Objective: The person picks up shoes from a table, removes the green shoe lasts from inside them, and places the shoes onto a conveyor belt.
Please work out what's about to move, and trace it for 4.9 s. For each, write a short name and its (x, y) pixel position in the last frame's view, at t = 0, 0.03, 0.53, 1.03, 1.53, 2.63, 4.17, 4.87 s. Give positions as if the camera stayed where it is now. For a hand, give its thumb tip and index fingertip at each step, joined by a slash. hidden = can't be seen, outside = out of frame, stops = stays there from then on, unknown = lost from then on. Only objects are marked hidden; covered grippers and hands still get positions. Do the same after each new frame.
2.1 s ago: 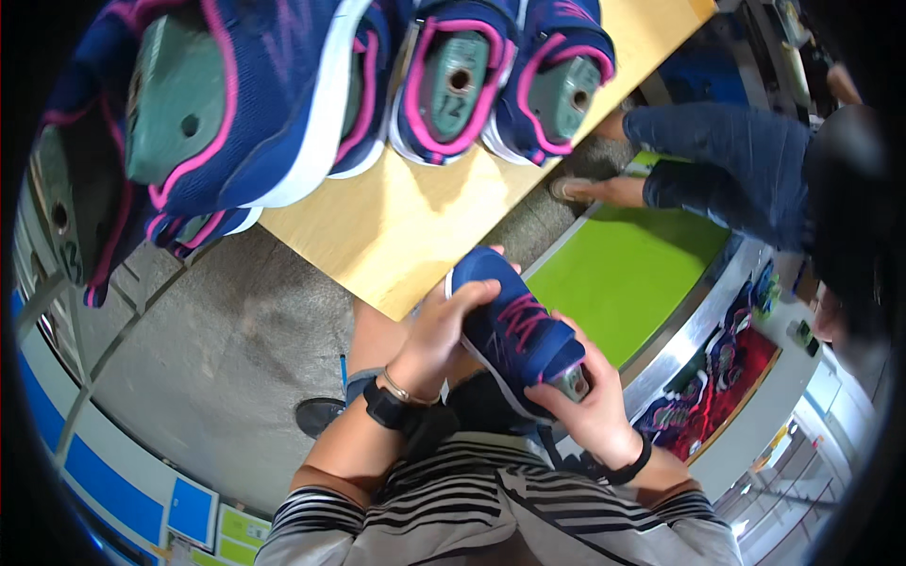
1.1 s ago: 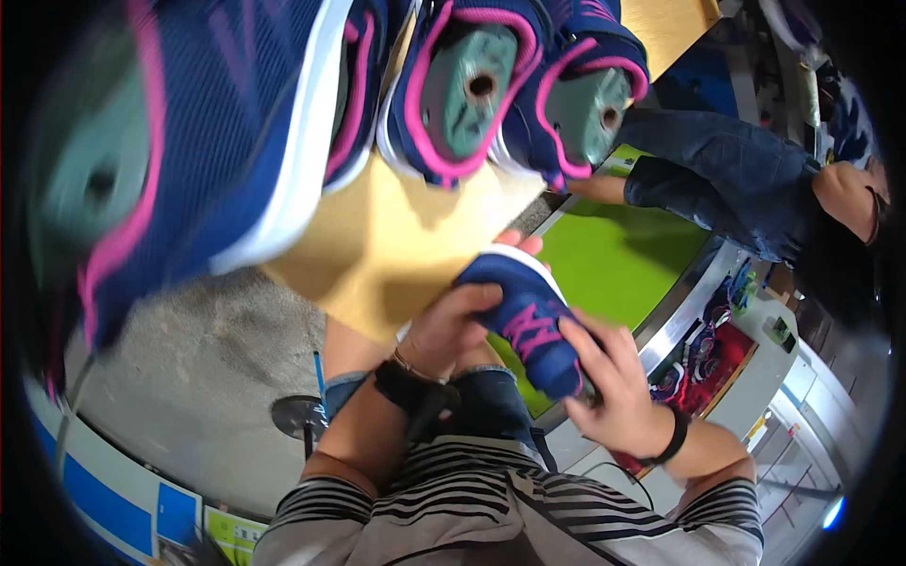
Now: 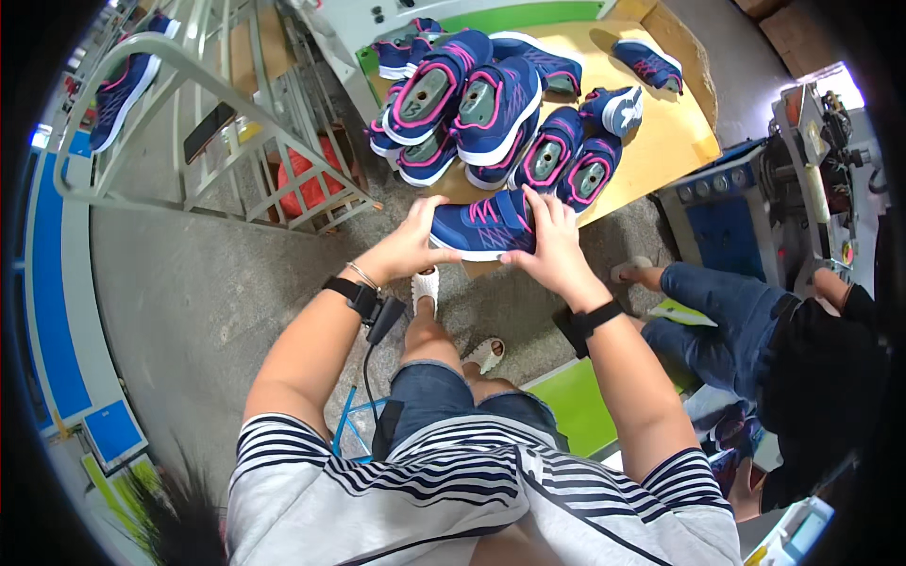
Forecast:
navy sneaker with pink laces: (484, 226) (483, 225) (502, 216) (509, 222) (503, 239) (478, 247) outside outside
navy sneaker with pink laces: (590, 171) (590, 171) (590, 171) (590, 171) (590, 171) (590, 171) (609, 175) outside
navy sneaker with pink laces: (647, 64) (647, 64) (647, 64) (647, 64) (647, 64) (647, 64) (647, 64) (662, 87)
left hand: (458, 258)/(444, 197) (457, 255)/(446, 196) (491, 257)/(475, 195) (495, 254)/(480, 191) (475, 257)/(485, 214) (449, 228)/(448, 203) (417, 35)/(448, 7) outside
right hand: (512, 256)/(527, 184) (510, 257)/(528, 185) (507, 251)/(524, 184) (535, 245)/(542, 221) (576, 246)/(556, 220) (505, 234)/(508, 224) (598, 176)/(633, 167) outside

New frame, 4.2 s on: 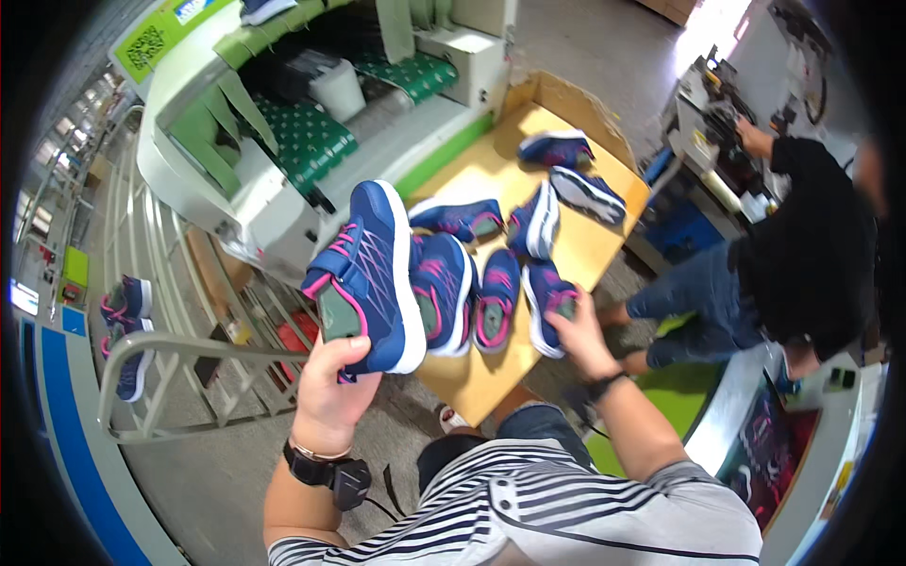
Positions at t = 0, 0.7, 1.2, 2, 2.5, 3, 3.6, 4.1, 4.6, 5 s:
navy sneaker with pink laces: (368, 279) (262, 106) (261, 97) (261, 97) (261, 97) hidden hidden hidden hidden hidden
navy sneaker with pink laces: (549, 304) (346, 40) (396, 19) hidden hidden hidden hidden hidden hidden hidden
navy sneaker with pink laces: (587, 195) (583, 189) (582, 185) (592, 227) (479, 105) (370, 37) (370, 37) (370, 37) (370, 37) hidden
navy sneaker with pink laces: (535, 222) (535, 222) (535, 222) (565, 227) (413, 136) (265, 99) stops
navy sneaker with pink laces: (456, 219) (456, 219) (456, 219) (456, 219) (456, 219) (456, 219) (471, 231) (501, 184) (509, 220) (319, 111)
navy sneaker with pink laces: (555, 149) (555, 149) (555, 149) (555, 149) (555, 149) (555, 149) (582, 217) (592, 241) (611, 235) (582, 250)
left hand: (359, 343)/(366, 277) (279, 97)/(256, 95) (415, 222)/(411, 199) (575, 249)/(535, 227) (412, 148)/(375, 130) (284, 94)/(259, 96) (431, 243)/(461, 207) (482, 176)/(470, 149) (516, 266)/(509, 253) (288, 116)/(342, 115)
right hand: (542, 307)/(570, 276) (339, 72)/(340, 53) (585, 197)/(604, 179) (584, 262)/(607, 242) (496, 126)/(509, 106) (399, 76)/(396, 63) (586, 243)/(603, 207) (566, 289)/(603, 245) (528, 280)/(554, 217) (575, 276)/(602, 241)

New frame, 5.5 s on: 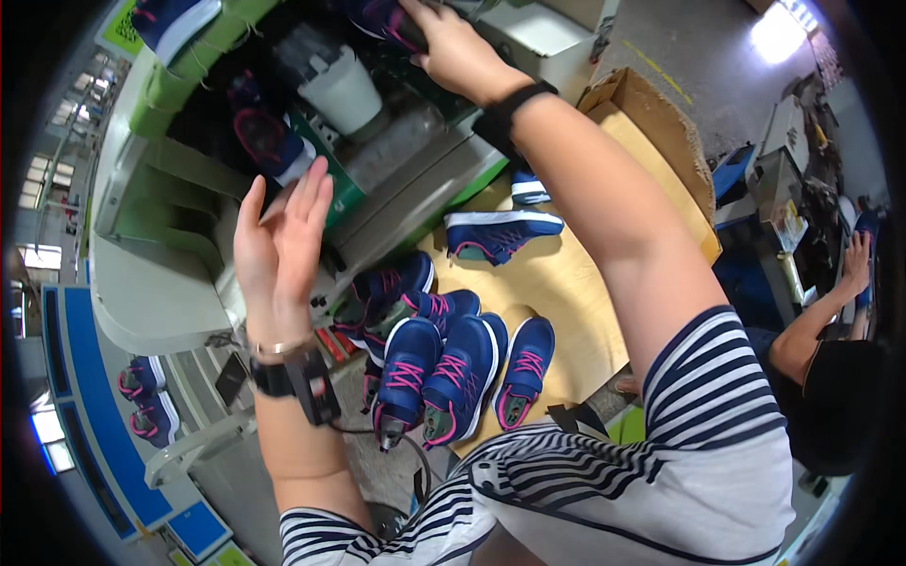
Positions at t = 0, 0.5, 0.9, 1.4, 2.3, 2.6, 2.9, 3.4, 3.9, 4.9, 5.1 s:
navy sneaker with pink laces: (501, 235) (523, 256) (629, 312) (640, 298) (638, 295) (638, 294) (637, 296) (578, 205) (381, 24) stops
navy sneaker with pink laces: (529, 187) (529, 187) (529, 187) (529, 187) (527, 255) (516, 254) stops
navy sneaker with pink laces: hidden hidden hidden (655, 167) (655, 167) (640, 169) (653, 217) (402, 180) (265, 132) (249, 104) (249, 104)
left hand: (260, 189)/(297, 167) (363, 387)/(369, 358) (494, 301)/(493, 281) (484, 172)/(477, 185) (521, 229)/(511, 214) (606, 163)/(591, 134) (626, 234)/(611, 193) (381, 195)/(381, 163) (323, 148)/(264, 140) (485, 414)/(474, 368) (510, 389)/(499, 334)
right hand: (432, 47)/outside (560, 275)/(567, 247) (657, 282)/(687, 271) (607, 308)/(652, 295) (611, 334)/(646, 304) (612, 332)/(647, 304) (611, 333)/(653, 309) (586, 243)/(613, 182) (444, 128)/(442, 98) (541, 281)/(574, 273) (552, 284)/(557, 271)

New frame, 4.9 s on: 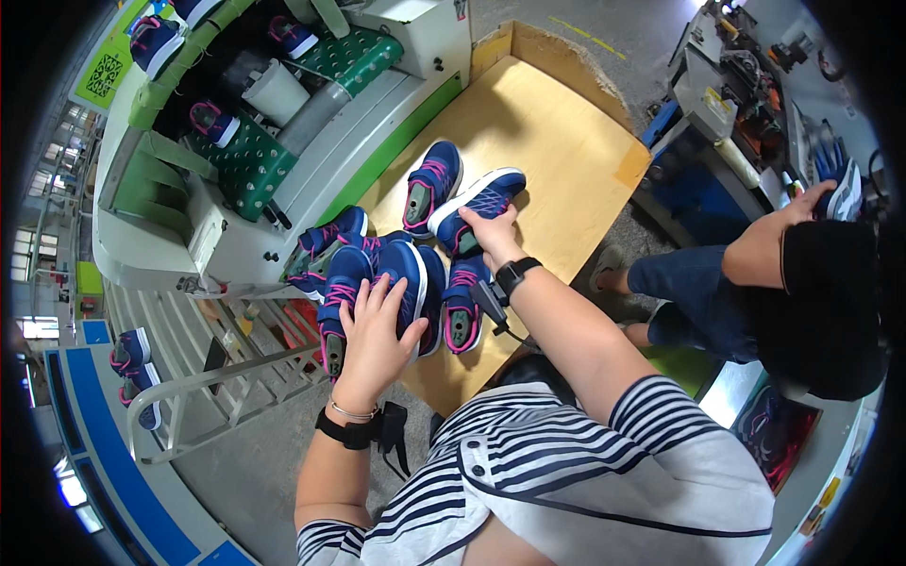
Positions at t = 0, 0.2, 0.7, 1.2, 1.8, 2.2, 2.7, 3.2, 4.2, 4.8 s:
navy sneaker with pink laces: (432, 184) (432, 184) (431, 178) (309, 24) (300, 35) (300, 35) (300, 35) (300, 35) hidden hidden
navy sneaker with pink laces: (477, 207) (475, 201) (245, 130) (228, 115) (228, 115) (228, 115) (228, 115) (228, 115) hidden hidden
navy sneaker with pink laces: (464, 303) (464, 303) (464, 303) (464, 303) (464, 303) (464, 303) (464, 303) (470, 296) (323, 45) hidden
navy sneaker with pink laces: hidden hidden hidden hidden hidden (432, 136) (432, 136) (471, 156) (237, 142) hidden
left hand: (420, 326)/(400, 281) (433, 291)/(409, 236) (252, 126)/(243, 128) (291, 176)/(259, 161) (339, 333)/(330, 308) (452, 338)/(451, 302) (436, 237)/(421, 176) (471, 155)/(466, 142) (314, 323)/(308, 282) (497, 417)/(523, 397)
right hand: (463, 208)/(502, 204) (469, 204)/(477, 198) (399, 203)/(446, 173) (354, 52)/(354, 8) (504, 312)/(495, 305) (483, 239)/(481, 213) (470, 251)/(472, 216) (460, 335)/(485, 280) (341, 87)/(353, 49) (555, 500)/(555, 500)

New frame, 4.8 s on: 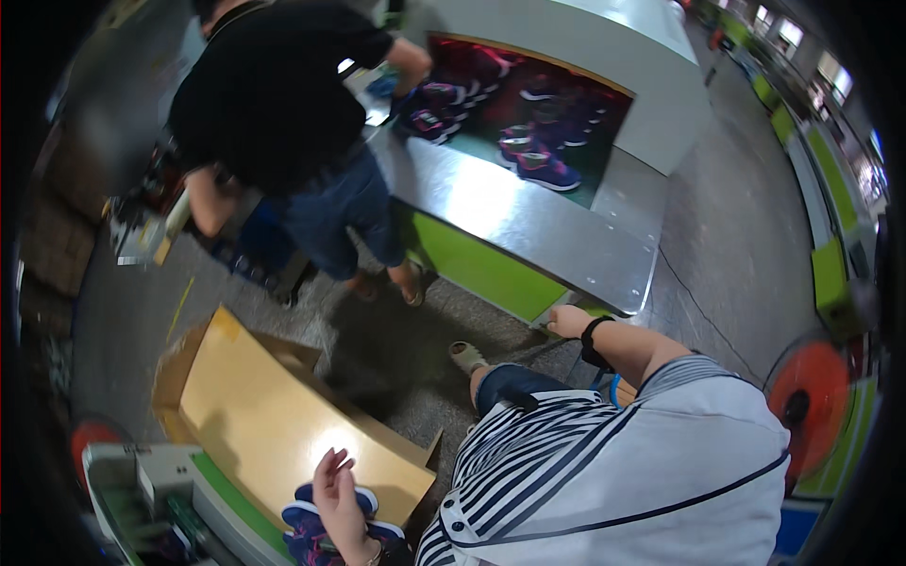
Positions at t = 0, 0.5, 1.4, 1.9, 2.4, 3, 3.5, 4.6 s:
navy sneaker with pink laces: (545, 170) (545, 170) (474, 362) (443, 408) (456, 404) (472, 389) (428, 374) (439, 387)
left hand: (346, 472)/(331, 451) (423, 372)/(411, 357) (456, 357)/(422, 353) (398, 434)/(401, 428) (398, 438)/(401, 431) (393, 438)/(394, 420) (378, 436)/(369, 418) (396, 434)/(384, 436)
right hand: (550, 329)/(553, 325) (585, 228)/(582, 230) (456, 335)/(421, 337) (454, 409)/(430, 397) (451, 412)/(437, 399) (457, 413)/(414, 410) (418, 379)/(381, 403) (442, 396)/(421, 387)

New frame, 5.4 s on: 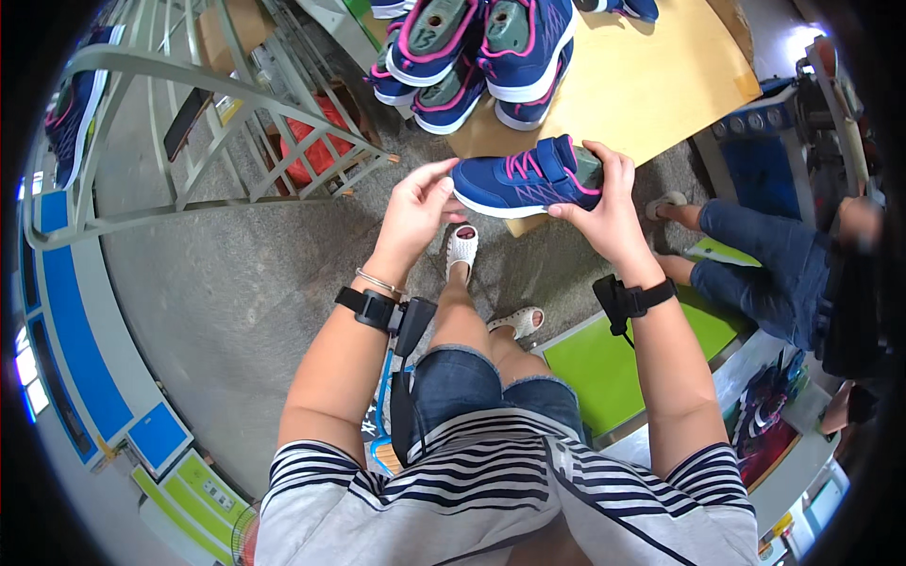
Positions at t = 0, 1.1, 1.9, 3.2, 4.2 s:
navy sneaker with pink laces: (528, 178) (557, 154) (546, 185) (641, 62) hidden
navy sneaker with pink laces: hidden hidden hidden (654, 327) (561, 317)
left hand: (451, 178)/(457, 161) (537, 185)/(504, 141) (503, 190)/(528, 158) (560, 219)/(575, 184) (541, 206)/(570, 163)
right hand: (555, 212)/(591, 143) (576, 191)/(586, 153) (585, 169)/(585, 154) (620, 87)/(649, 80) (551, 324)/(565, 328)

